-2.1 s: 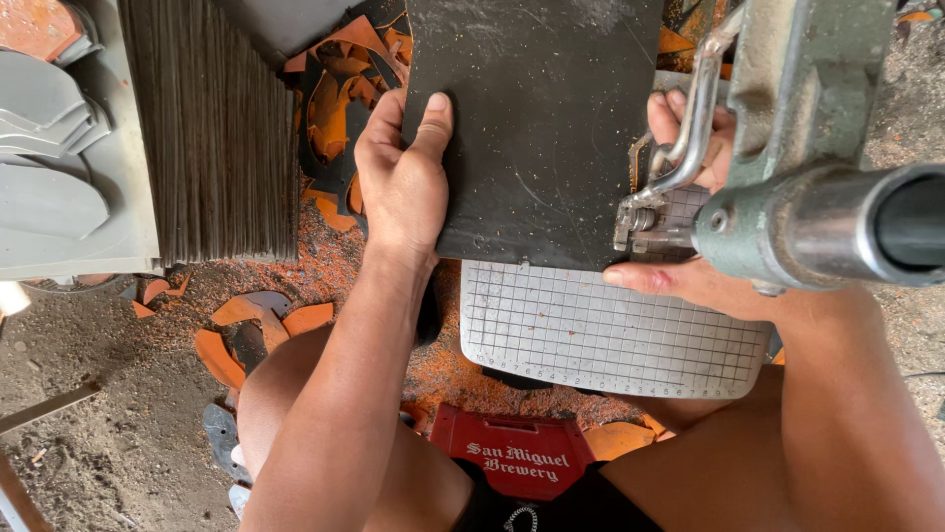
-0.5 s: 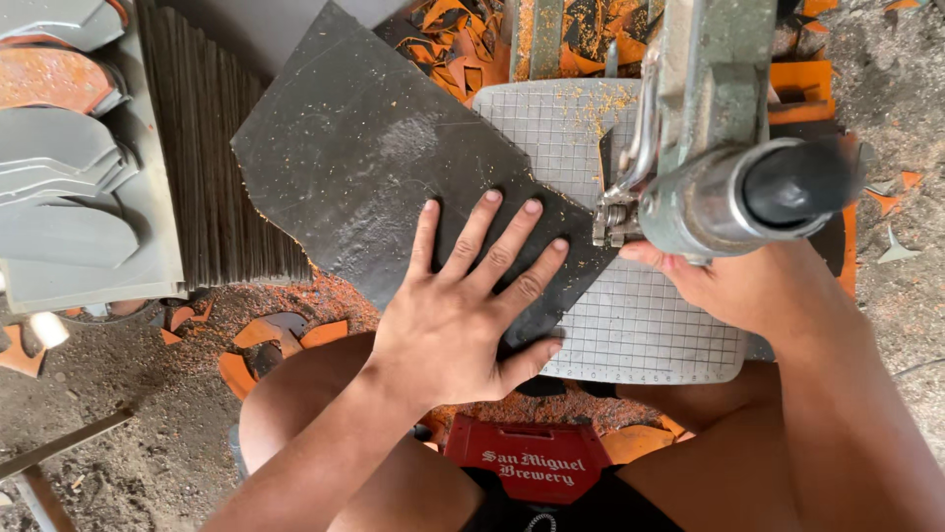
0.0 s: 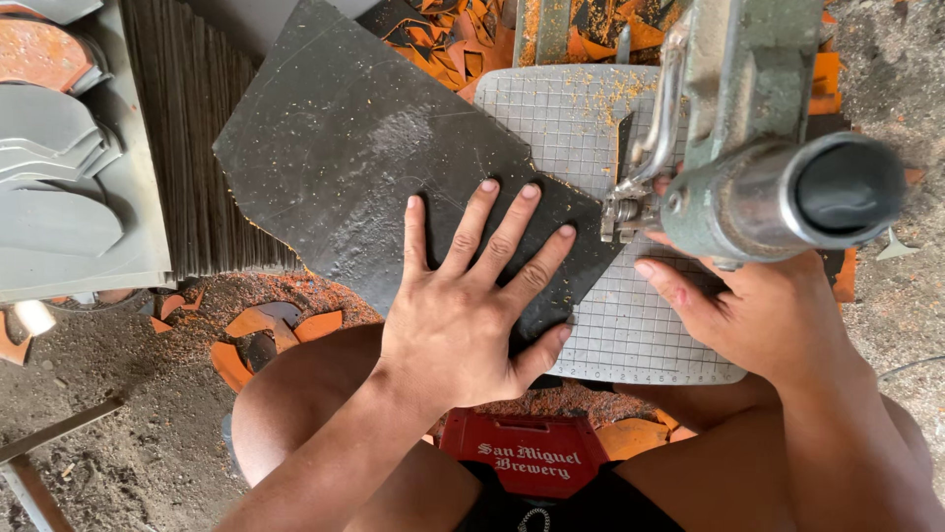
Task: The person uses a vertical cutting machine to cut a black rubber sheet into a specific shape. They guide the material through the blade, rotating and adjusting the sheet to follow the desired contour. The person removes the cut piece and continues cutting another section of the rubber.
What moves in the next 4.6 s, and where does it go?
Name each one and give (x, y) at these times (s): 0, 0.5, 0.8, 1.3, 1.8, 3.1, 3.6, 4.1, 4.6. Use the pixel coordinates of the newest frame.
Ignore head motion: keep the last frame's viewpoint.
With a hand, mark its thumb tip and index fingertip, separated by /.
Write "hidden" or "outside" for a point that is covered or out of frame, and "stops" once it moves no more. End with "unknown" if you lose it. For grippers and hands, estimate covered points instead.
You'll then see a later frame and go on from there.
black rubber sheet: (406, 177) (403, 177) (400, 178) (397, 187) (421, 352) (586, 450) (579, 448) (578, 435) (587, 414)
left hand: (565, 331)/(568, 236) (573, 320)/(568, 224) (575, 313)/(568, 219) (580, 303)/(566, 208) (591, 361)/(546, 265) (589, 387)/(583, 299) (576, 372)/(581, 291) (563, 352)/(579, 278) (575, 326)/(587, 254)
right hand: (642, 273)/(650, 231) (642, 273)/(646, 232) (645, 268)/(646, 229) (642, 257)/(650, 223) (656, 349)/(681, 272) (648, 332)/(666, 274) (643, 327)/(660, 269) (655, 332)/(663, 293) (675, 310)/(671, 274)

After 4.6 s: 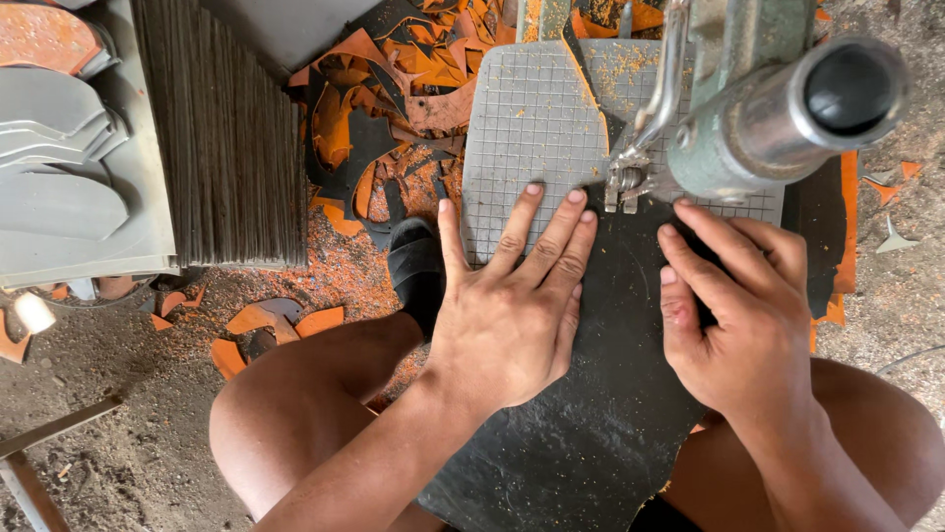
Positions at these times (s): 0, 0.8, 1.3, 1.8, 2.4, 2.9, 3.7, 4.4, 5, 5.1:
black rubber sheet: (583, 377) (596, 369) (600, 358) (593, 341) (605, 329) (627, 311) (657, 331) (653, 296) (654, 281) (654, 275)
left hand: (571, 291)/(582, 218) (572, 268)/(583, 188) (568, 250)/(587, 172) (569, 226)/(588, 151) (572, 202)/(588, 123) (578, 200)/(576, 115) (627, 402)/(565, 285) (582, 441)/(599, 382) (601, 428)/(622, 368) (605, 428)/(627, 367)
right hand: (669, 272)/(665, 235) (672, 238)/(662, 199) (671, 230)/(661, 189) (671, 218)/(662, 191) (686, 201)/(673, 176) (694, 148)/(691, 122) (688, 327)/(711, 267) (629, 354)/(656, 284) (641, 328)/(661, 259) (643, 323)/(662, 255)

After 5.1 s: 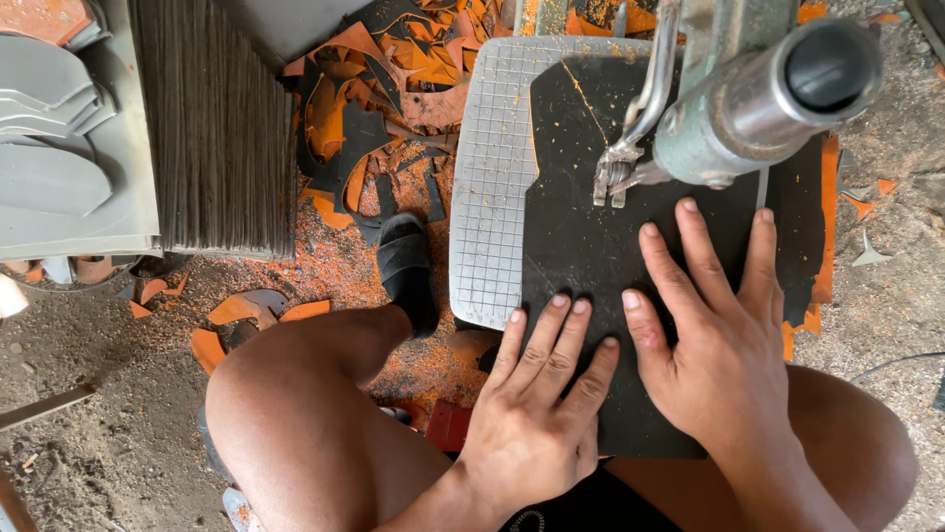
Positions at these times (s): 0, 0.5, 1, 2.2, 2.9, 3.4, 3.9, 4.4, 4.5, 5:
black rubber sheet: (638, 254) (636, 237) (640, 225) (630, 181) (638, 183) (619, 151) (604, 130) (589, 120) (585, 119) (583, 112)
left hand: (585, 402)/(609, 342) (587, 387)/(615, 326) (599, 373)/(627, 312) (663, 338)/(673, 280) (557, 319)/(534, 248) (568, 303)/(543, 238) (583, 298)/(552, 236) (582, 294)/(554, 232) (584, 295)/(557, 233) (586, 298)/(561, 237)
right hand: (626, 301)/(645, 235) (631, 280)/(647, 216) (638, 259)/(649, 195) (664, 179)/(673, 158) (593, 313)/(640, 257) (617, 291)/(652, 229) (639, 275)/(660, 198) (655, 251)/(671, 174) (656, 240)/(677, 162) (605, 255)/(666, 140)

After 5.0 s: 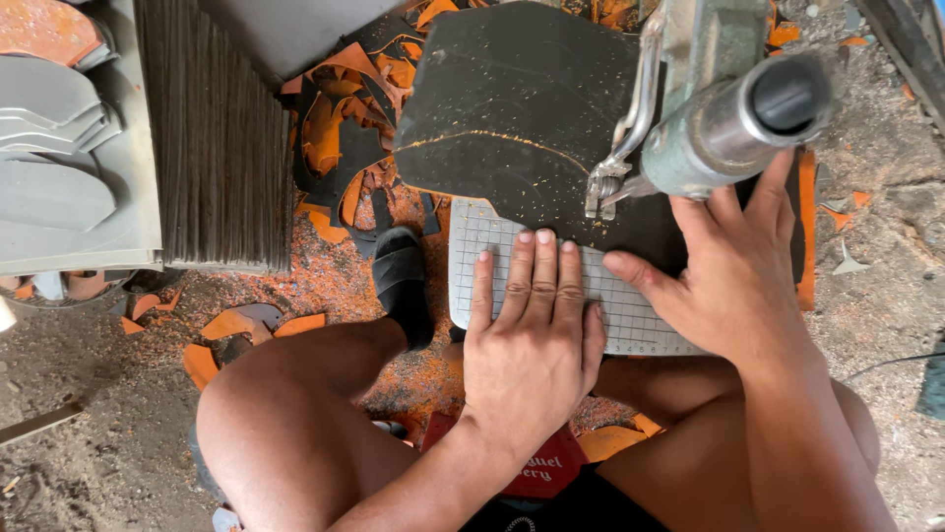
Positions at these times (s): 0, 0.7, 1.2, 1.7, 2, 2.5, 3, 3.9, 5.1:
black rubber sheet: (583, 130) (554, 143) (537, 158) (536, 150) (530, 141) (528, 129) (529, 116) (565, 59) (656, 294)
left hand: (589, 307)/(563, 249) (527, 263)/(535, 169) (559, 285)/(528, 189) (574, 277)/(525, 194) (575, 271)/(524, 190) (579, 258)/(530, 180) (579, 244)/(535, 170) (562, 223)/(533, 140) (661, 496)/(615, 327)
right hand: (605, 265)/(661, 156) (626, 256)/(654, 181) (636, 230)/(681, 164) (647, 189)/(679, 151) (680, 160)/(713, 129) (692, 139)/(710, 104) (693, 127)/(704, 89) (736, 109)/(760, 75) (744, 368)/(764, 295)

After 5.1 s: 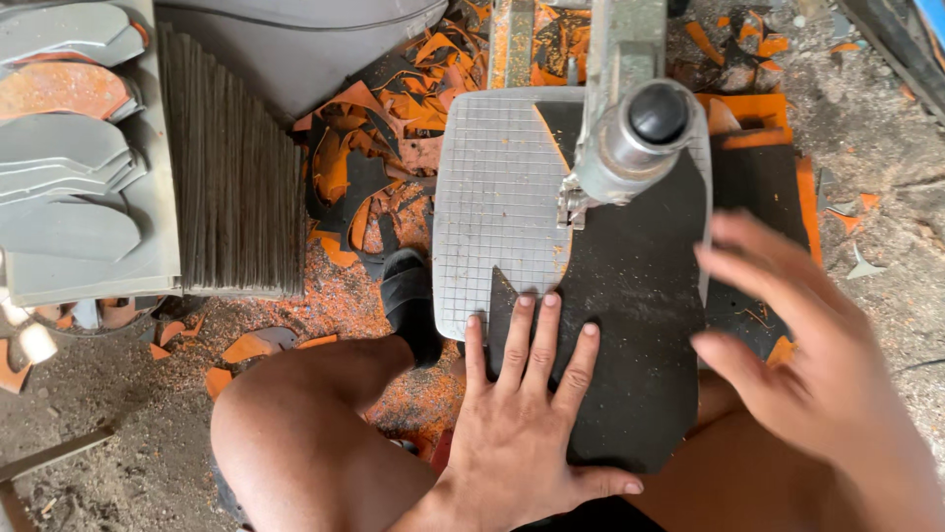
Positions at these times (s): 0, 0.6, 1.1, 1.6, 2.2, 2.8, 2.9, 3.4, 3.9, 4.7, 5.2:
black rubber sheet: (620, 288) (621, 272) (622, 270) (623, 272) (621, 269) (623, 262) (623, 259) (624, 247) (625, 237) (585, 250) (581, 238)
left hand: (635, 486)/(581, 321) (637, 455)/(577, 300) (637, 444)/(576, 293) (633, 450)/(575, 303) (631, 448)/(575, 300) (631, 441)/(576, 294) (631, 436)/(576, 294) (602, 357)/(576, 283) (584, 337)/(573, 277) (487, 253)/(510, 188) (478, 216)/(515, 166)
right hand: (707, 355)/(720, 283) (604, 231)/(610, 186) (600, 217)/(604, 173) (599, 226)/(605, 169) (599, 226)/(606, 173) (603, 212)/(606, 157) (605, 212)/(608, 155) (608, 203)/(606, 157) (615, 183)/(610, 123) (616, 220)/(636, 177) (622, 215)/(633, 180)

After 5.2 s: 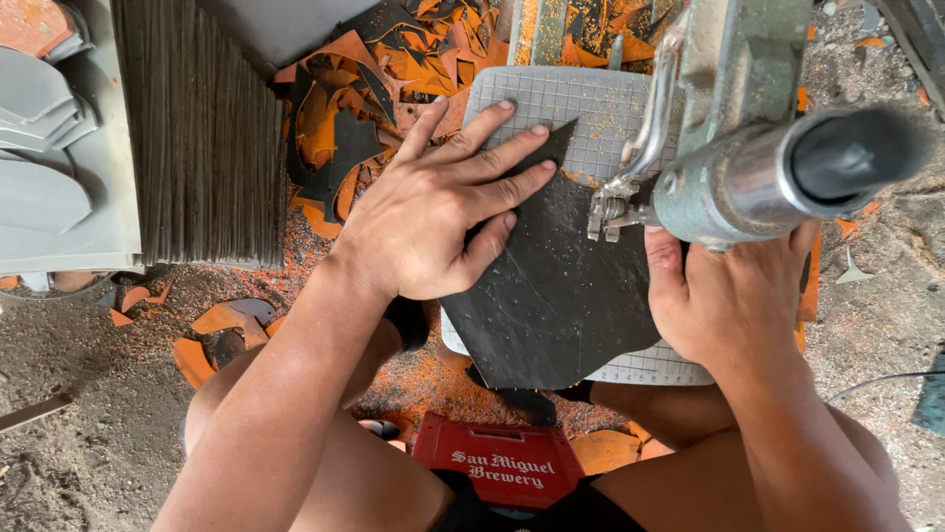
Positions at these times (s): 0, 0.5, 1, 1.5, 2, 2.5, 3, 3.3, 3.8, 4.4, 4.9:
black rubber sheet: (613, 254) (611, 242) (608, 234) (629, 223) (632, 220) (613, 236) (614, 237) (616, 227) (633, 213) (645, 207) (653, 196)
left hand: (500, 222)/(548, 169) (490, 190)/(541, 143) (491, 173)/(540, 128) (549, 230)/(531, 107) (552, 182)/(548, 87) (569, 179)/(538, 94) (563, 169)/(539, 85) (563, 159)/(536, 72) (564, 147)/(527, 63) (559, 139)/(517, 54) (571, 115)/(538, 31)
right hand: (657, 230)/(674, 192) (660, 226)/(673, 191) (689, 215)/(698, 188) (682, 264)/(727, 200) (658, 310)/(729, 232) (598, 400)/(678, 330) (611, 374)/(640, 321) (625, 365)/(648, 311) (644, 348)/(660, 294) (658, 330)/(668, 277) (658, 313)/(672, 265)

